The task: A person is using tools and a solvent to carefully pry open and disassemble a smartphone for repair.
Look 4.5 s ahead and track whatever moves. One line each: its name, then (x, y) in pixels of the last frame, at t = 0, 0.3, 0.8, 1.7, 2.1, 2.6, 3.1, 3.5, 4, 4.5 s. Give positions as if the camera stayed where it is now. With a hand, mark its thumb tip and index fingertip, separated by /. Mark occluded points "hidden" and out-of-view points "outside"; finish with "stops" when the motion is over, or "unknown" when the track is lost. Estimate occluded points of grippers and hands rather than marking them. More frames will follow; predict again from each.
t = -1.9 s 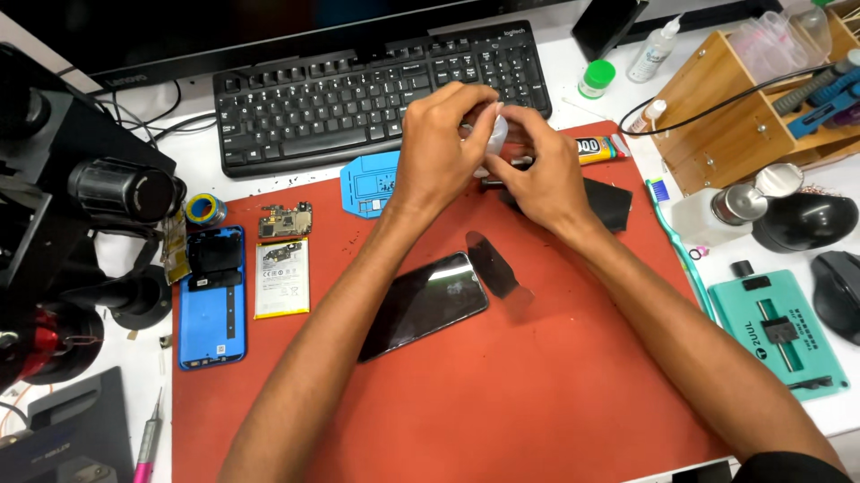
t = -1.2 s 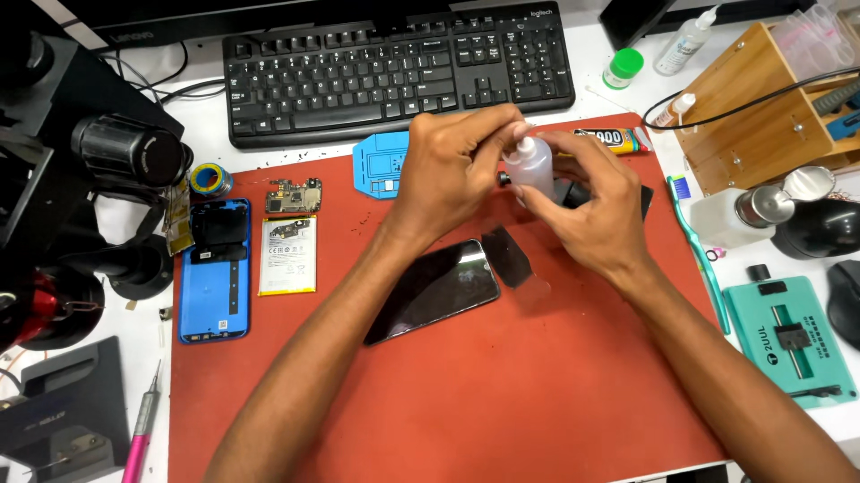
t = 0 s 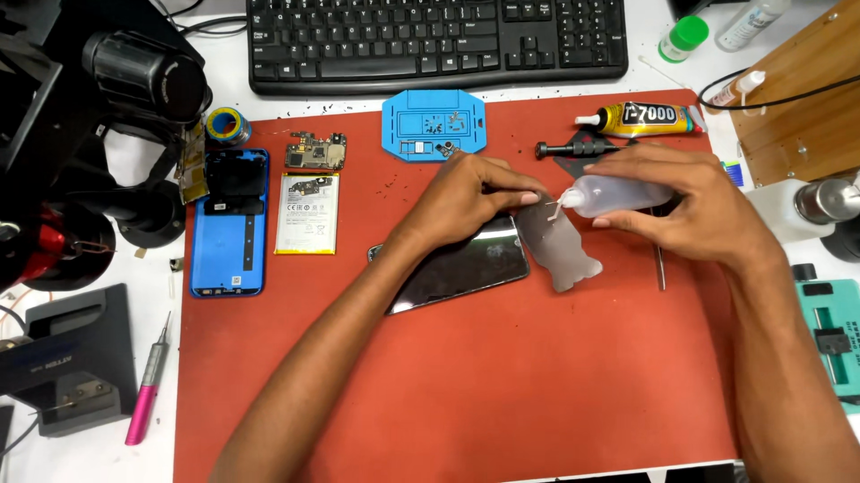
translucent plastic squeeze bottle: (618, 196) (624, 194) (625, 194) (626, 192) (629, 188) (620, 178) (605, 181) (603, 180) (583, 182) (583, 182)
left hand: (535, 198)/(549, 193) (539, 199)/(552, 191) (536, 200)/(551, 192) (538, 202)/(551, 191) (537, 201)/(550, 192) (537, 203)/(549, 194) (536, 201)/(546, 192) (530, 201)/(543, 196) (497, 194)/(508, 193) (510, 287)/(490, 216)
right hand: (599, 225)/(593, 171) (600, 218)/(594, 172) (603, 217)/(599, 172) (608, 218)/(605, 168) (610, 216)/(609, 164) (614, 198)/(622, 145) (604, 203)/(619, 148) (603, 200)/(623, 148) (629, 211)/(659, 178) (523, 254)/(542, 262)

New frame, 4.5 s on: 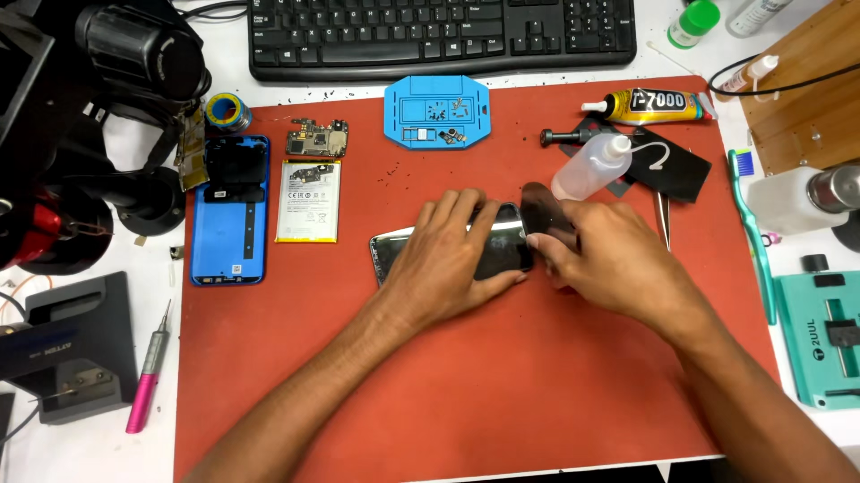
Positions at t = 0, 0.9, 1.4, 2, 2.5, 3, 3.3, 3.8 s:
thin metal pry card: (550, 224) (563, 242) (564, 244) (556, 251) (555, 249) (557, 243) (560, 248) (565, 243)
right hand: (530, 242)/(549, 251) (543, 249)/(553, 262) (545, 254)/(557, 269) (539, 249)/(566, 280) (535, 248)/(559, 280) (538, 255)/(553, 282) (542, 235)/(548, 261) (547, 250)/(553, 267)

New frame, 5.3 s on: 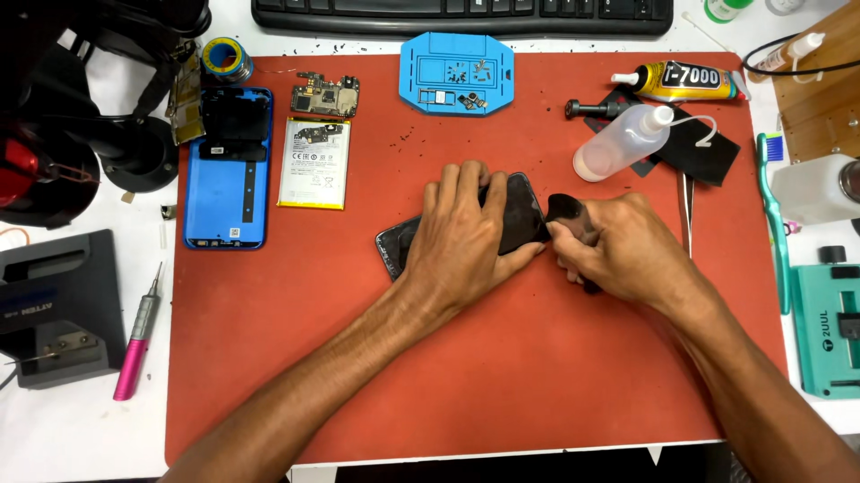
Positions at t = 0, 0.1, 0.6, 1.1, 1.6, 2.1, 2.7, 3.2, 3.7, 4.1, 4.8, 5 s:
translucent plastic squeeze bottle: (621, 144) (621, 144) (621, 144) (621, 144) (621, 144) (626, 146) (643, 163) stops
thin metal pry card: (572, 225) (573, 226) (574, 220) (580, 226) (593, 241) stops
left hand: (535, 249)/(501, 179) (534, 251)/(503, 178) (531, 251)/(502, 181) (540, 247)/(510, 168) (534, 172)/(534, 149) (615, 142)/(633, 99) (569, 194)/(570, 195) (574, 194)/(571, 199) (572, 194)/(563, 204) stops
right hand: (553, 232)/(568, 261) (553, 231)/(569, 257) (550, 223)/(562, 251) (558, 229)/(574, 248) (641, 195)/(693, 169) (598, 171)/(614, 120) (616, 181)/(619, 147) (642, 158)/(620, 144) (637, 157)/(617, 141) (641, 157)/(615, 143) (648, 150)/(614, 145) (651, 148)/(614, 145)

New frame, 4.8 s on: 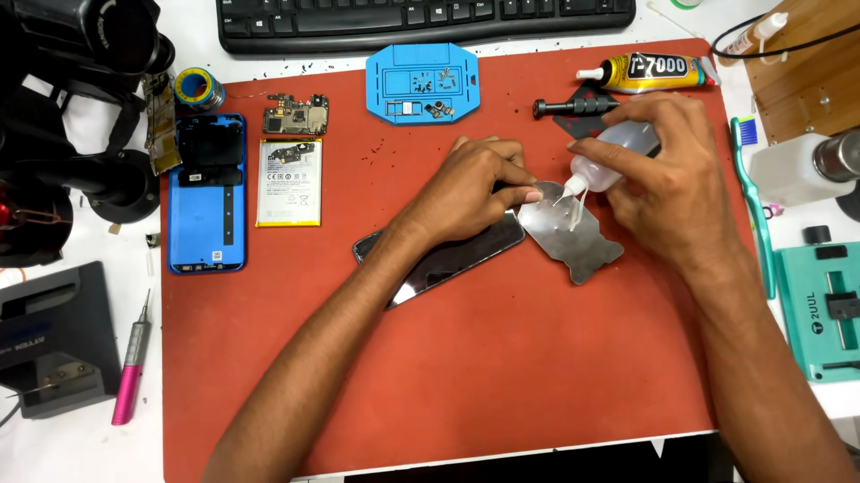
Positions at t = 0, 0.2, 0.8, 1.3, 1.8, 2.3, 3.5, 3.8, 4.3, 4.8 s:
left hand: (541, 197)/(531, 208) (540, 196)/(533, 204) (542, 197)/(533, 205) (541, 198)/(532, 206) (541, 197)/(531, 205) (542, 197)/(531, 205) (541, 199)/(529, 206) (541, 198)/(531, 205) (539, 189)/(544, 191) (538, 171)/(540, 181)
right hand: (612, 145)/(577, 144) (614, 143)/(576, 143) (624, 142)/(574, 144) (620, 151)/(578, 142) (598, 161)/(581, 133) (590, 159)/(581, 135) (600, 151)/(576, 141) (591, 158)/(578, 137) (585, 160)/(583, 131) (589, 172)/(585, 125)

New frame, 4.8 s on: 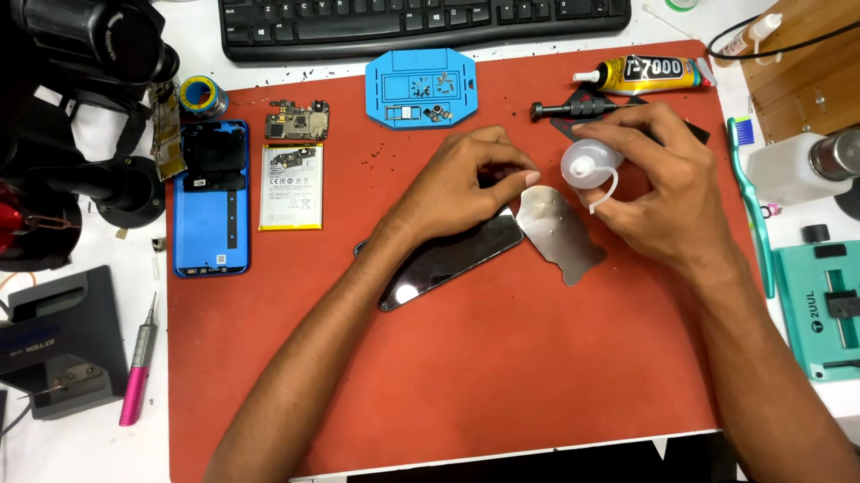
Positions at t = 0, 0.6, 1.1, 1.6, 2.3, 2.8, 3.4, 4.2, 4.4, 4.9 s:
translucent plastic squeeze bottle: (593, 162) (585, 167) (581, 177) (573, 188) (575, 191) (571, 174) (549, 46) stops
left hand: (534, 173)/(537, 183) (545, 185)/(565, 172) (567, 168)/(567, 167) (557, 137)/(555, 153) (554, 143)/(553, 154) (545, 137)/(563, 112) (534, 82)/(546, 41) (512, 228)/(486, 172) (507, 270)/(477, 181) (512, 258)/(476, 182)
right hand: (585, 173)/(580, 127) (561, 185)/(579, 124) (548, 193)/(574, 135) (543, 206)/(569, 145) (545, 211)/(567, 151) (543, 195)/(566, 134) (534, 71)/(563, 8) (554, 242)/(561, 175) (545, 231)/(543, 215) (524, 224)/(541, 247)

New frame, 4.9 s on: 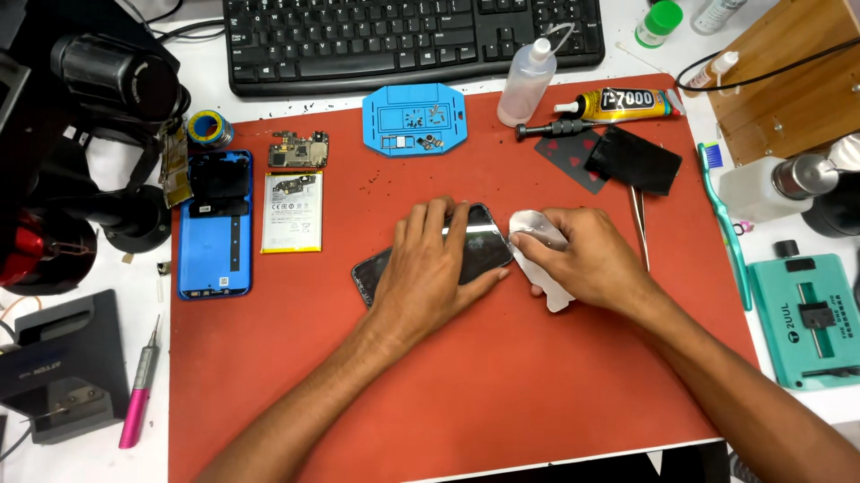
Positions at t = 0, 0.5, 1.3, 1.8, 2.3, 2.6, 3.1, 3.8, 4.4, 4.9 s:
thin metal pry card: (542, 258) (538, 255) (519, 219) (521, 223) (516, 214) (514, 212) (516, 211) (511, 207) (518, 220) (521, 226)
right hand: (511, 243)/(528, 265) (514, 237)/(523, 259) (500, 204)/(509, 218) (500, 215)/(510, 227) (494, 209)/(504, 214) (495, 203)/(502, 206) (496, 209)/(502, 205) (490, 197)/(503, 202) (498, 210)/(502, 217) (498, 222)/(505, 229)

